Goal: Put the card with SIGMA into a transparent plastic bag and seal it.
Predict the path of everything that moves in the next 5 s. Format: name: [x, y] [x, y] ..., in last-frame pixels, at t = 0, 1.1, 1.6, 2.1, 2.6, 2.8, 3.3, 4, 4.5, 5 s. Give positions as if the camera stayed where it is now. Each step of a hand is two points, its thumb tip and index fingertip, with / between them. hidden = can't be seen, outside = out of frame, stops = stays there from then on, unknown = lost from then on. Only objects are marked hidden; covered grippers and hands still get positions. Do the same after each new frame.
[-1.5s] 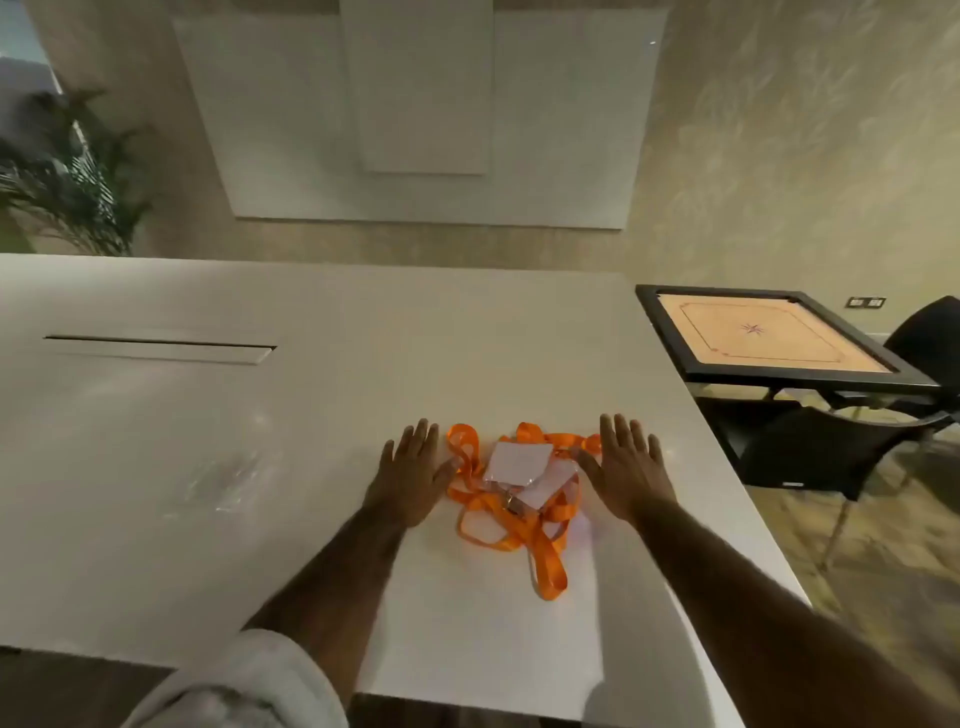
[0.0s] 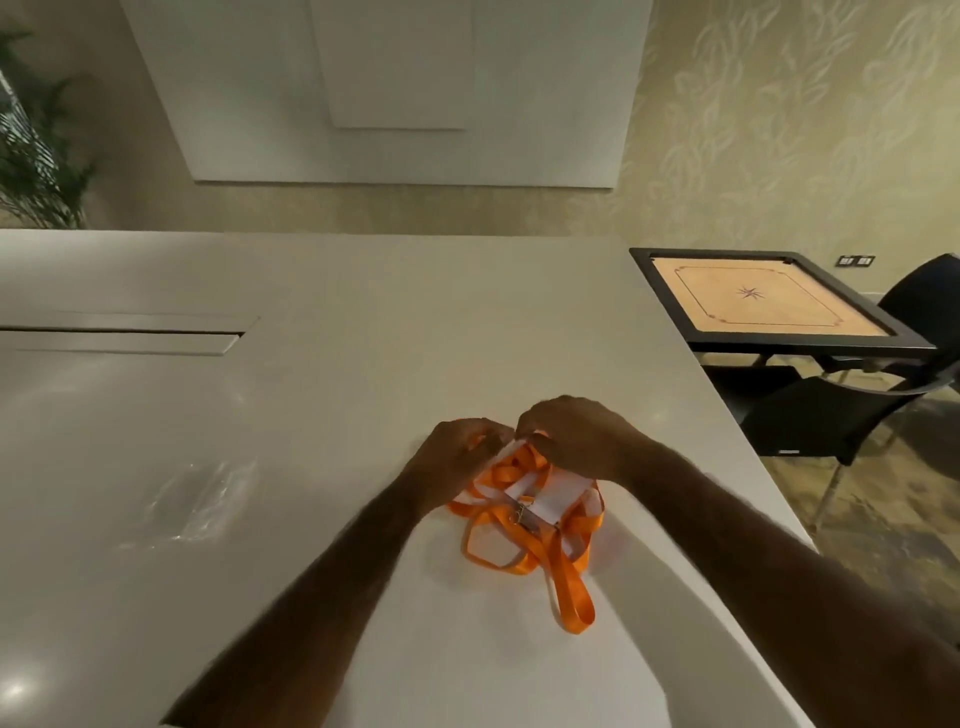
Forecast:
SIGMA card with orange lanyard: [510, 450] [508, 316] [509, 387] [533, 269] [527, 247] [561, 186] [497, 285] [504, 310] [518, 314] [471, 362]
left hand: [510, 432]/[512, 438] [488, 408]/[500, 406] [472, 339]/[495, 337] [491, 280]/[513, 281] [513, 292]/[520, 270] [501, 297]/[509, 290] [473, 302]/[493, 293] [461, 300]/[506, 308] [495, 374]/[486, 379] [437, 357]/[464, 379]
right hand: [530, 431]/[515, 430] [506, 324]/[497, 324] [525, 393]/[513, 396] [543, 274]/[523, 267] [539, 241]/[525, 227] [559, 204]/[544, 199] [503, 303]/[494, 300] [509, 315]/[500, 306] [520, 331]/[518, 314] [475, 381]/[466, 376]

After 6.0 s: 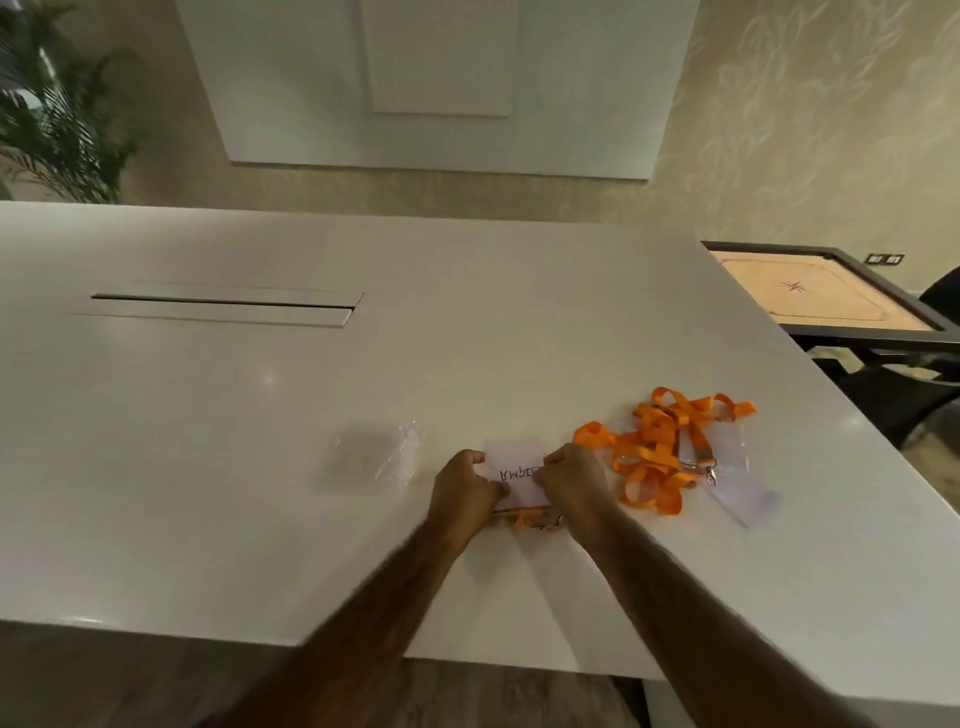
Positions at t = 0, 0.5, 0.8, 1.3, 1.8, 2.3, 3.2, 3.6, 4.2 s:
SIGMA card with orange lanyard: [514, 477] [521, 480] [515, 491] [512, 467] [527, 491] [522, 498] [518, 507] stops
left hand: [505, 487]/[483, 457] [509, 462]/[478, 441] [517, 468]/[516, 453] [502, 458]/[495, 453] [500, 479]/[502, 478] [478, 469]/[465, 482] [381, 463]/[373, 426] [371, 460]/[368, 422] [340, 416]/[351, 402]
right hand: [542, 484]/[538, 481] [534, 470]/[533, 458] [523, 458]/[505, 431] [522, 435]/[515, 438] [545, 462]/[530, 451] [519, 462]/[513, 446] [417, 445]/[386, 443] [406, 422]/[393, 438] [394, 401]/[389, 418]

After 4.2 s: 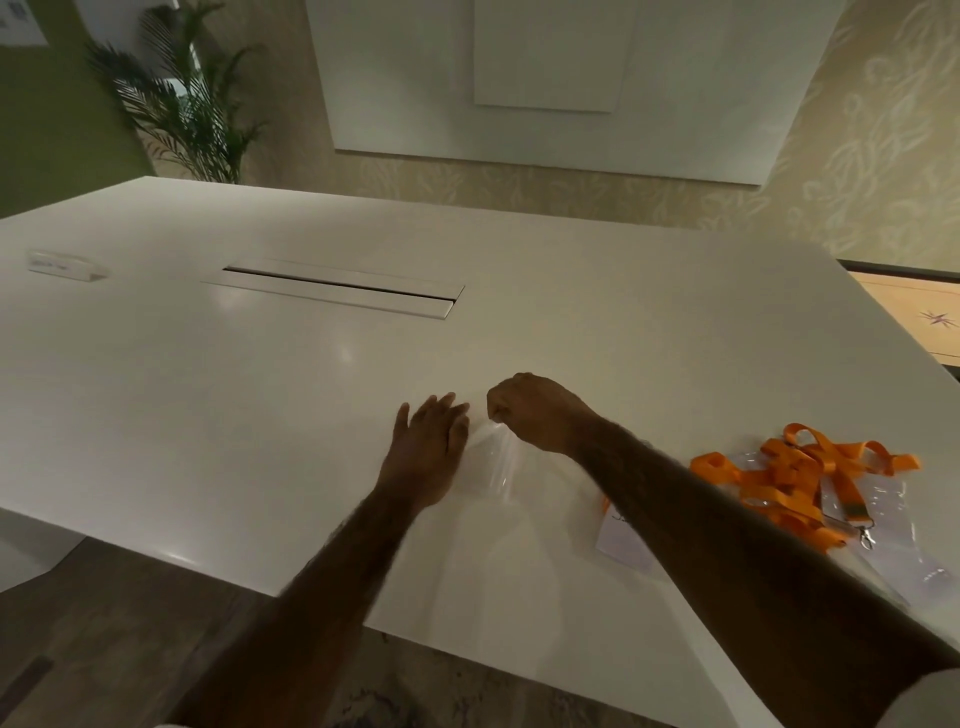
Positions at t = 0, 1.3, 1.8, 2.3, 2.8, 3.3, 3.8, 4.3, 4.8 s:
SIGMA card with orange lanyard: [626, 537] [626, 537] [626, 537] [626, 537] [623, 530] [617, 526] [616, 534] [649, 456] [676, 318]
transparent plastic bag: [489, 455] [645, 368] [696, 375] [667, 365] [629, 368] [634, 371] [635, 370] [632, 373] [644, 382]
left hand: [454, 412]/[461, 398] [618, 372]/[605, 359] [684, 415]/[630, 336] [654, 400]/[632, 348] [625, 403]/[600, 354] [629, 404]/[600, 355] [628, 405]/[600, 354] [623, 404]/[596, 350] [635, 415]/[607, 355]
right hand: [507, 404]/[500, 420] [653, 360]/[638, 361] [662, 366]/[643, 366] [627, 350]/[632, 369] [653, 512]/[599, 454] [643, 521]/[614, 472] [634, 530]/[613, 490] [666, 463]/[654, 438] [682, 324]/[694, 300]

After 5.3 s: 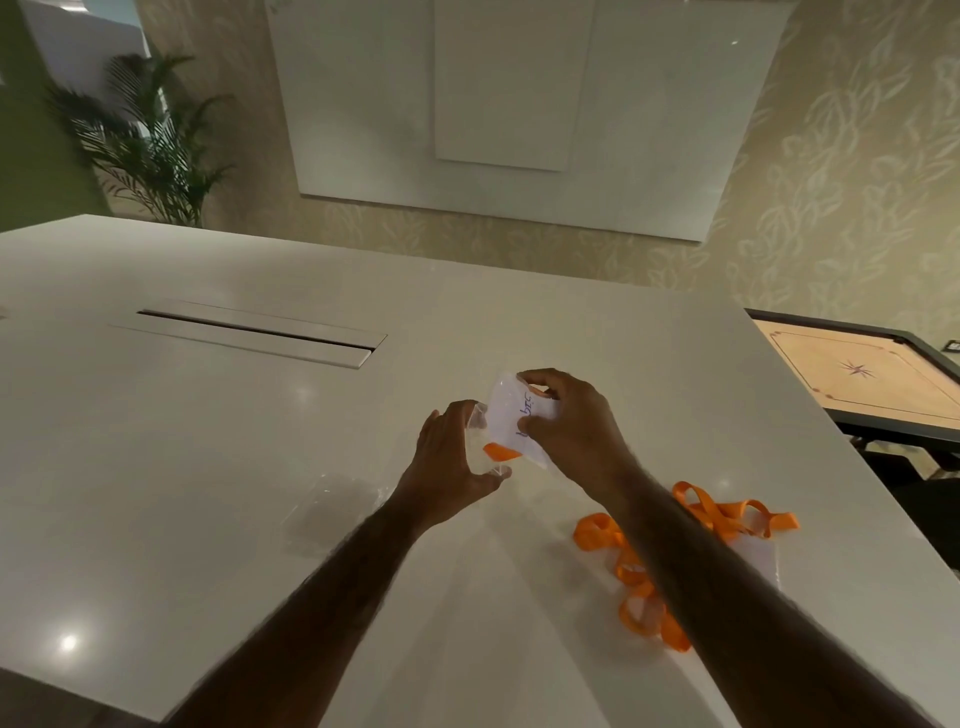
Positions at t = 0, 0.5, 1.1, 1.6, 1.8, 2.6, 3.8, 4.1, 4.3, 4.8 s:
SIGMA card with orange lanyard: [518, 419] [513, 439] [528, 447] [524, 438] [526, 440] [527, 437] [528, 451] [522, 441] stops
transparent plastic bag: [483, 443] [494, 445] [504, 447] [516, 442] [519, 445] [524, 443] [521, 454] [518, 438] stops
left hand: [507, 471]/[478, 411] [503, 467]/[498, 417] [502, 463]/[499, 418] [539, 483]/[519, 412] [544, 477]/[526, 405] [547, 482]/[525, 375] [523, 441]/[511, 451] [521, 423]/[520, 433] [522, 416]/[526, 428] [520, 404]/[535, 417]
right hand: [523, 419]/[517, 378] [512, 423]/[528, 441] [521, 420]/[516, 416] [513, 413]/[520, 412] [520, 421]/[525, 412] [543, 430]/[534, 403] [549, 437]/[539, 423] [548, 414]/[537, 412] [553, 410]/[541, 404] [546, 404]/[543, 398]

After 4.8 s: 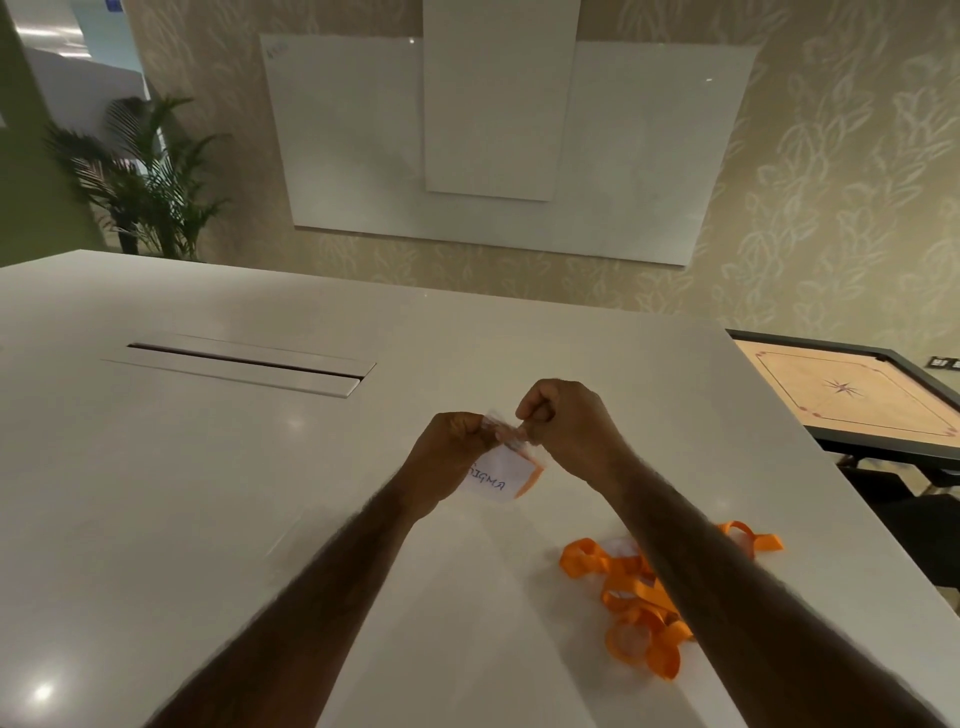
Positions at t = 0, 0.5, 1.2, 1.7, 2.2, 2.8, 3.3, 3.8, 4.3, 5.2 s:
SIGMA card with orange lanyard: [501, 468] [494, 470] [505, 478] [501, 477] [521, 498] [517, 500] [519, 507] [513, 500] [528, 498] [531, 487]
transparent plastic bag: [501, 461] [494, 461] [504, 469] [501, 469] [522, 495] [517, 495] [519, 503] [513, 497] [530, 494] [531, 481]
left hand: [501, 430]/[515, 443] [486, 415]/[499, 425] [516, 436]/[515, 437] [509, 429]/[505, 419] [519, 445]/[525, 449] [509, 445]/[506, 451] [510, 451]/[515, 458] [516, 441]/[512, 449] [527, 444]/[524, 448] [507, 440]/[500, 445]
right hand: [525, 430]/[522, 425] [533, 450]/[502, 432] [528, 447]/[549, 451] [533, 447]/[540, 436] [547, 445]/[535, 448] [548, 455]/[541, 449] [527, 457]/[529, 460] [536, 451]/[532, 454] [553, 439]/[547, 445] [556, 435]/[557, 442]

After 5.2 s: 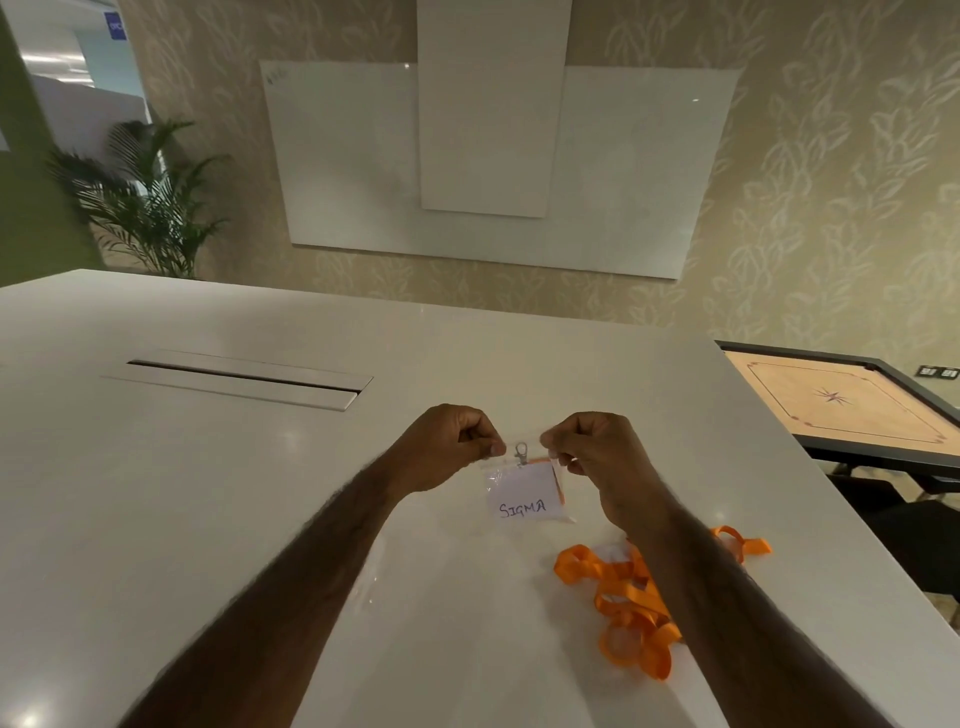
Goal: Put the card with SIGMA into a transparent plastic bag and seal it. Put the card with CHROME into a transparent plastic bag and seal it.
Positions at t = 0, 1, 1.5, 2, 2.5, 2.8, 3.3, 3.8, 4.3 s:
SIGMA card with orange lanyard: [523, 492] [383, 482] [212, 496] [205, 521] stops
transparent plastic bag: [523, 486] [385, 476] [215, 490] [207, 517] stops
tangle of orange lanyards with cards: [634, 593] [634, 593] [634, 593] [634, 593] [634, 593] [634, 593] [634, 593] [634, 593] [873, 679]
left hand: [501, 448]/[494, 452] [363, 417]/[363, 432] [199, 453]/[205, 447] [184, 481]/[187, 469] [206, 470]/[198, 473] [335, 437]/[324, 429] [589, 507]/[578, 485] [689, 578]/[689, 569] [701, 578]/[698, 570]
right hand: [547, 442]/[548, 449] [432, 445]/[429, 446] [258, 467]/[257, 465] [257, 491]/[254, 497] [262, 473]/[263, 487] [351, 453]/[362, 451] [623, 505]/[616, 497] [747, 613]/[712, 585] [736, 626]/[702, 607]

